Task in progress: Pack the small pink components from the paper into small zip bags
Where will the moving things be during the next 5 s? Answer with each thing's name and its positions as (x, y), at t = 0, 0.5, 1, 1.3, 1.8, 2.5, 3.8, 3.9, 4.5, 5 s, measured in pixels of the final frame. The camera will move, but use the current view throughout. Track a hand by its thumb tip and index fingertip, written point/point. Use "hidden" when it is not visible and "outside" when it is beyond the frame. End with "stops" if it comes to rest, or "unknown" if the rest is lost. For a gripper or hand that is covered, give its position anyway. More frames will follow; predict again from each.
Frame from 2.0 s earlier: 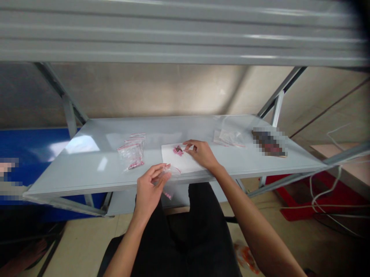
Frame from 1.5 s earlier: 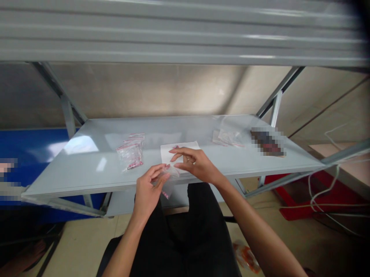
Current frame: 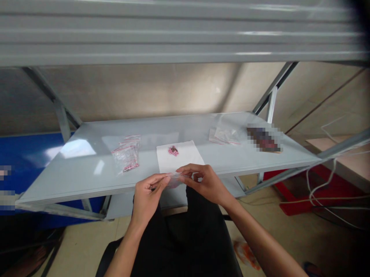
small clear zip bag: (175, 187) (179, 190) (178, 193) (177, 192) (176, 193) (177, 197) (107, 147) stops
small clear zip bag: hidden hidden hidden hidden hidden hidden (228, 136) (234, 135) (162, 180) (159, 175)
left hand: (171, 178)/(172, 176) (176, 183)/(178, 183) (176, 183)/(176, 186) (173, 182)/(173, 185) (172, 183)/(172, 185) (176, 187)/(176, 188) (130, 156)/(123, 145) (129, 157)/(123, 145) (158, 175)/(161, 171) (154, 172)/(154, 162)
right hand: (179, 179)/(175, 173) (182, 184)/(182, 182) (179, 186)/(179, 189) (180, 185)/(180, 188) (179, 184)/(179, 190) (182, 186)/(181, 195) (239, 141)/(238, 136) (241, 138)/(238, 134) (181, 155)/(178, 155) (181, 148)/(177, 147)

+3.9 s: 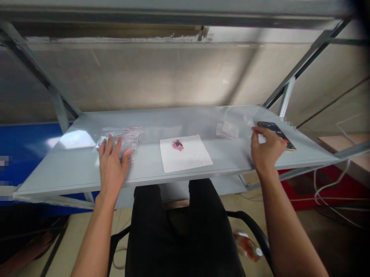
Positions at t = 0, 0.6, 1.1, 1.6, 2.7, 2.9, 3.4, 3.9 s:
small clear zip bag: (245, 131) (167, 179) (163, 173) (166, 175) (169, 175) (168, 178) (168, 180) (167, 181)
left hand: (130, 151)/(124, 138) (162, 173)/(166, 169) (158, 169)/(157, 158) (162, 170)/(161, 160) (163, 171)/(168, 164) (165, 172)/(167, 166) (167, 173)/(164, 162) (164, 172)/(163, 163)
right hand: (253, 134)/(251, 129) (188, 151)/(184, 151) (186, 143)/(181, 141) (180, 150)/(177, 147) (184, 149)/(180, 143) (181, 153)/(178, 145) (180, 159)/(174, 152) (183, 150)/(179, 140)

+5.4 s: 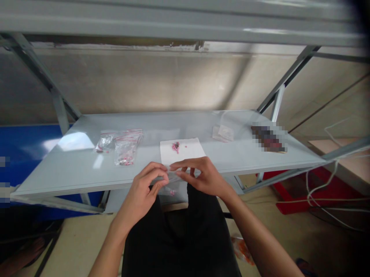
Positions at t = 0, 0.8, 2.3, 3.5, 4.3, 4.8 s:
pinch of small pink components: hidden hidden hidden hidden (178, 146) (177, 168)
left hand: (166, 177)/(168, 183) (166, 173)/(169, 174) (165, 173)/(170, 176) (167, 172)/(171, 177) (167, 172)/(170, 176) (169, 174)/(173, 178)
right hand: (180, 167)/(172, 162) (176, 167)/(170, 157) (177, 160)/(174, 150) (186, 155)/(183, 151) (180, 147)/(177, 147) (178, 168)/(177, 169)

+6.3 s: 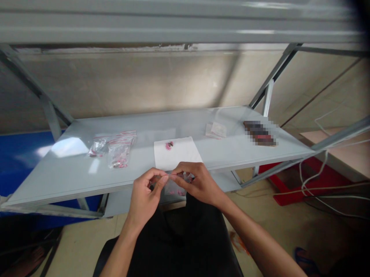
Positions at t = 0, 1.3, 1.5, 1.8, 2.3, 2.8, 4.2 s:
small clear zip bag: (173, 188) (171, 190) (170, 193) (169, 191) (167, 190) (166, 189) (120, 150)
pinch of small pink components: (178, 194) (173, 198) (171, 204) (172, 198) (166, 201) (168, 194) hidden
left hand: (168, 176)/(168, 180) (167, 179)/(168, 180) (166, 179)/(166, 182) (167, 178)/(166, 180) (164, 177)/(164, 181) (168, 179)/(167, 185) (119, 144)/(118, 140)
right hand: (171, 178)/(170, 181) (172, 177)/(172, 183) (170, 179)/(171, 184) (170, 179)/(170, 184) (170, 177)/(171, 182) (170, 180)/(170, 188) (219, 143)/(218, 138)

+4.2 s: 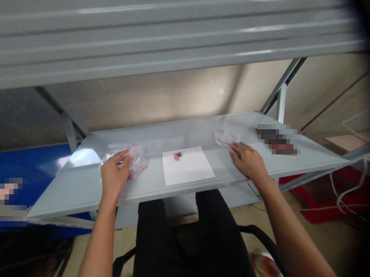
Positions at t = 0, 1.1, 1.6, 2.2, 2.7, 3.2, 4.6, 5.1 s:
small clear zip bag: (226, 141) (164, 191) (161, 191) (168, 189) (165, 194) (164, 195) (163, 191) (164, 195)
left hand: (129, 155)/(128, 151) (170, 183)/(157, 175) (166, 182)/(163, 172) (172, 186)/(168, 166) (165, 181)/(159, 170) (164, 180)/(161, 171) (160, 180)/(155, 174) (167, 184)/(165, 178)
right hand: (231, 152)/(230, 146) (181, 155)/(181, 152) (180, 155)/(180, 153) (168, 185)/(164, 189) (179, 159)/(178, 157) (179, 161)/(178, 162) (179, 161)/(178, 153) (165, 182)/(157, 164)

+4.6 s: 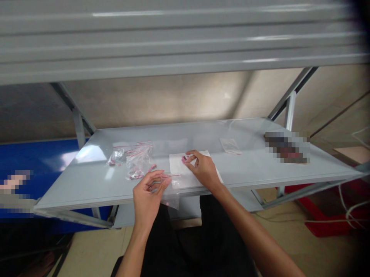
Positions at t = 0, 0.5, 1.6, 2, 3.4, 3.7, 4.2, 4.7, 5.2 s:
left hand: (169, 180)/(164, 173) (176, 185)/(174, 179) (170, 180)/(166, 174) (171, 181)/(167, 175) (174, 183)/(172, 177) stops
right hand: (187, 163)/(186, 155) (175, 183)/(168, 164) (187, 163)/(186, 151) (187, 163)/(187, 151) (183, 172)/(179, 167) (187, 161)/(184, 155) (178, 176)/(175, 168) (184, 166)/(182, 163) (185, 160)/(185, 151)

